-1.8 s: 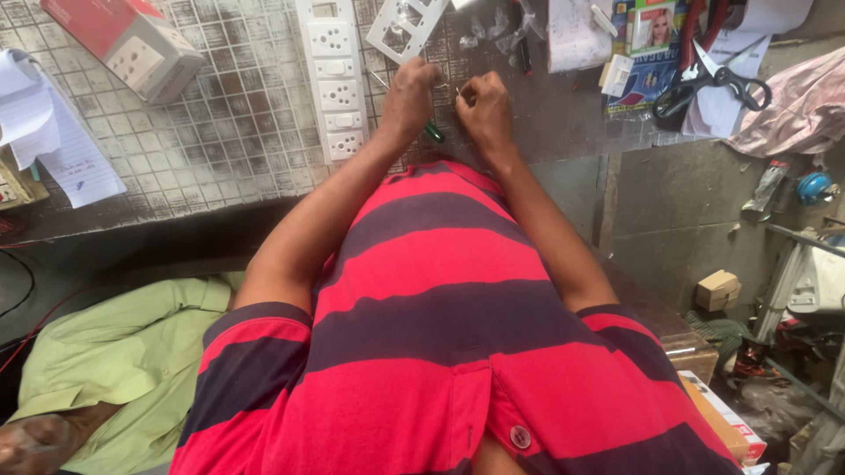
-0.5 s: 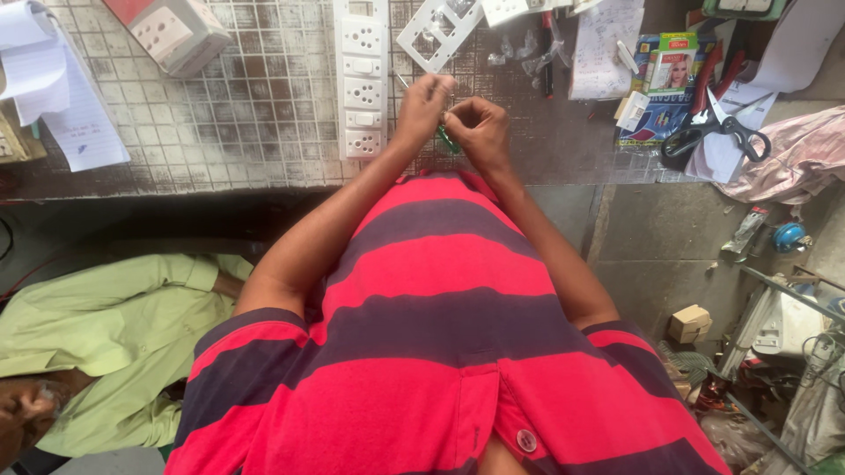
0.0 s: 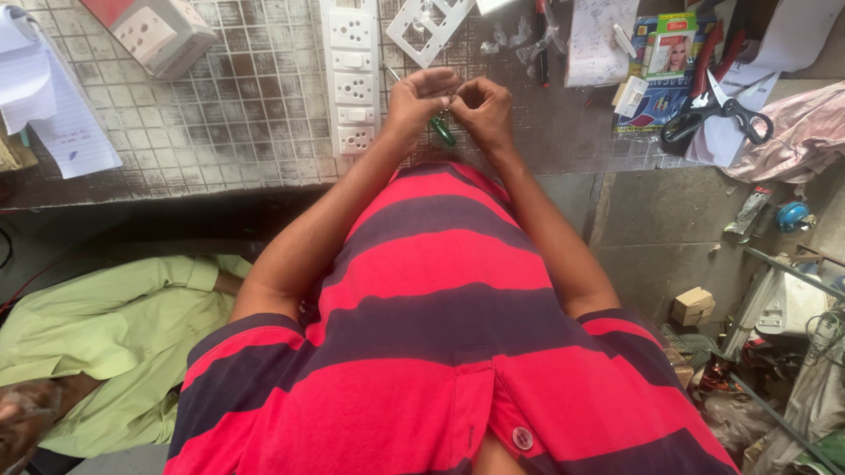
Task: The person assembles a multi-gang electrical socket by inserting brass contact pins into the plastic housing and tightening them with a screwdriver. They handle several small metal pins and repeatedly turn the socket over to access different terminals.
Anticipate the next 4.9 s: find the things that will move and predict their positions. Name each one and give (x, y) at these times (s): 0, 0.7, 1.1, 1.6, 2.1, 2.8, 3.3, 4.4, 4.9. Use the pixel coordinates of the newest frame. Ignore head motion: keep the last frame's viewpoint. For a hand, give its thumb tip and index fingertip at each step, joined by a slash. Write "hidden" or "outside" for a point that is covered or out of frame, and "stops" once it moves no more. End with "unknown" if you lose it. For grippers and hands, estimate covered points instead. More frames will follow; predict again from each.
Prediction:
left hand: (450, 93)/(455, 64) (423, 83)/(429, 75) (432, 75)/(433, 74) (391, 45)/(438, 54) (452, 90)/(452, 79) (386, 64)/(384, 58) (341, 65)/(332, 59) (314, 71)/(308, 64) (314, 75)/(309, 68)
right hand: (451, 94)/(455, 95) (445, 111)/(443, 105) (441, 107)/(446, 105) (438, 116)/(440, 115) (448, 103)/(457, 101) (446, 74)/(455, 76) (368, 64)/(374, 74) outside unknown

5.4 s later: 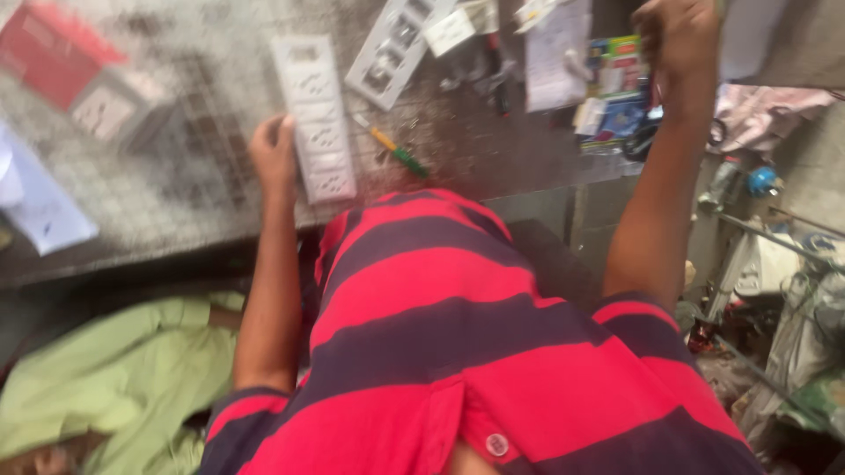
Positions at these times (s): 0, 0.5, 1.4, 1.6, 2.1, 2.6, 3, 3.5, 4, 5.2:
white multi-gang socket panel: (314, 119) (323, 115) (332, 117) (331, 119) (328, 119) (331, 111) (331, 116) (331, 123) (338, 148) (371, 127)
left hand: (288, 115)/(286, 110) (311, 128)/(308, 122) (344, 148)/(320, 135) (343, 148)/(325, 136) (336, 149)/(322, 134) (340, 149)/(328, 133) (348, 150)/(332, 136) (343, 157)/(337, 133) (324, 178)/(359, 149) (349, 173)/(382, 152)

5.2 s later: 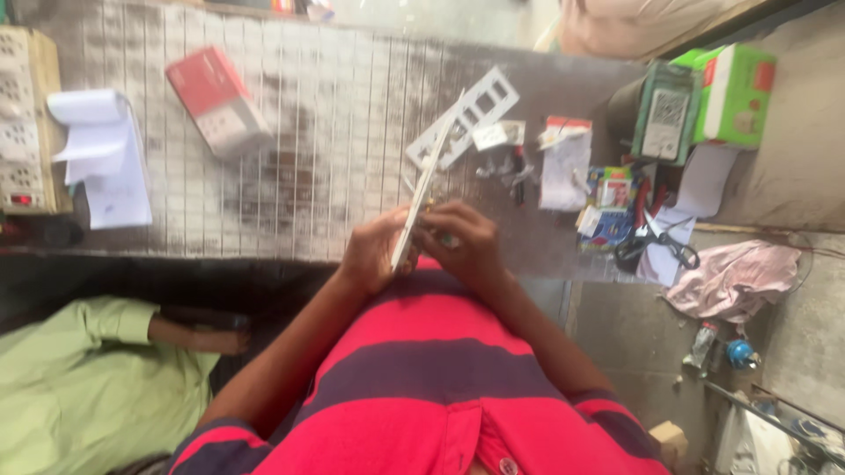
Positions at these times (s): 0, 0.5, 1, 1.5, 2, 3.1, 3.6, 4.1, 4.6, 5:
white multi-gang socket panel: (428, 182) (425, 197) (429, 198) (430, 197) (414, 194) (466, 196) (459, 193) (449, 180) (447, 174) (445, 182)
left hand: (400, 214)/(428, 208) (403, 216)/(426, 216) (406, 224)/(430, 215) (413, 226)/(434, 213) (402, 239)/(389, 188) (427, 239)/(432, 210) (428, 249)/(426, 208) (424, 249)/(417, 207) (422, 245)/(414, 204) (420, 241)/(415, 201)
right hand: (421, 229)/(423, 218) (423, 227)/(427, 221) (440, 235)/(432, 226) (442, 238)/(435, 230) (485, 215)/(484, 207) (431, 233)/(436, 226) (426, 232)/(434, 229) (421, 229)/(431, 232) (417, 220)/(436, 236) (430, 222)/(437, 223)

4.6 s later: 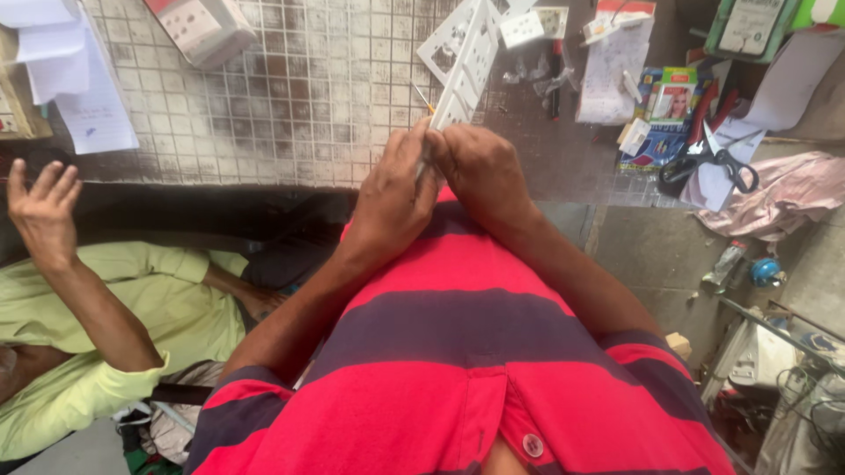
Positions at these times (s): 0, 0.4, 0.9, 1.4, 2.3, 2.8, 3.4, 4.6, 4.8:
white multi-gang socket panel: (466, 77) (463, 87) (466, 104) (392, 115) (399, 295) stops
left hand: (435, 169)/(425, 117) (432, 164)/(426, 114) (423, 155)/(418, 129) (374, 170)/(381, 153) (401, 212)/(418, 203) stops
right hand: (428, 139)/(452, 157) (444, 140)/(453, 141) (450, 143)/(459, 147) (442, 210)/(438, 198) (465, 104)/(470, 105) (440, 202)/(436, 196) (442, 206)/(436, 194) (455, 202)/(438, 193) (455, 207)/(437, 196)

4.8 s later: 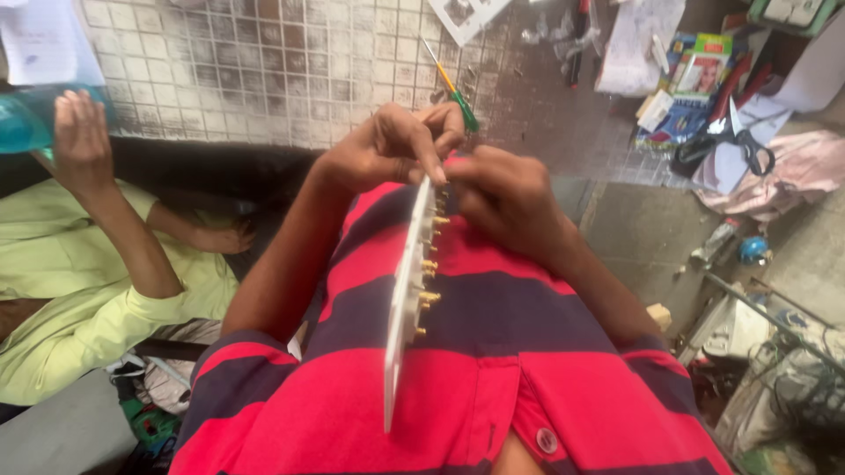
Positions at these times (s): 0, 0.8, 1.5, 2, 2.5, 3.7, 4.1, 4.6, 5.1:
white multi-gang socket panel: (413, 280) (454, 50) (358, 27) (359, 59) (395, 59) (440, 69) (438, 69) (424, 66) (394, 46)
small white switch module: hidden hidden hidden hidden outside outside (516, 9) outside hidden
left hand: (419, 191)/(435, 182) (426, 108)/(414, 86) outside (380, 34)/outside (408, 30)/(430, 11) (454, 51)/outside (471, 46)/outside (457, 46)/outside outside
right hand: (471, 182)/(454, 171) (483, 104)/(508, 47) (541, 46)/(540, 35) (656, 36)/(672, 21) outside (457, 20)/outside (500, 25)/outside (490, 9)/outside (491, 7)/(493, 1)

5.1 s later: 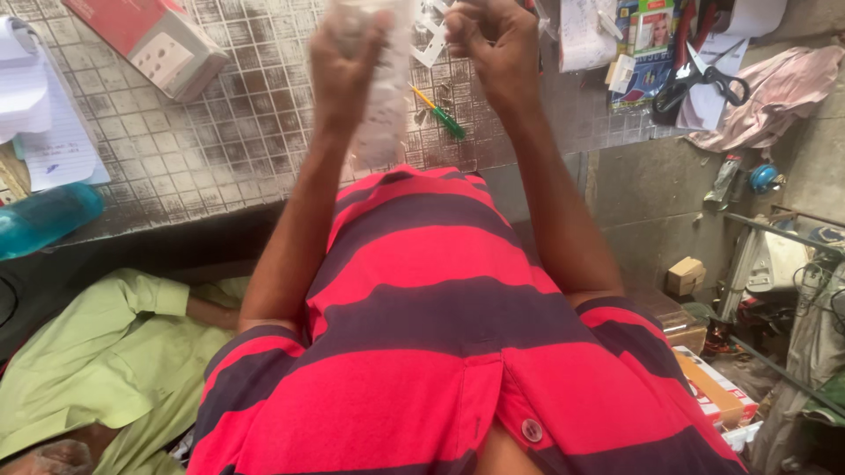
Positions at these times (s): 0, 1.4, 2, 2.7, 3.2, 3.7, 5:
white multi-gang socket panel: (376, 79) (376, 97) (372, 102) (373, 89) (298, 138) (357, 191) (361, 192)
small white switch module: hidden (368, 41) (365, 46) hidden hidden (392, 99) (401, 99)
left hand: (380, 22)/(378, 30) (376, 40)/(375, 41) (368, 45)/(370, 45) (390, 67)/(357, 45) (301, 13)/(339, 40) (380, 87)/(406, 120) (394, 82)/(414, 116)
right hand: (452, 23)/(453, 18) (396, 42)/(396, 29) (395, 55)/(395, 45) (399, 63)/(396, 33) (460, 96)/(453, 86) (445, 79)/(448, 70) (414, 107)/(419, 87)

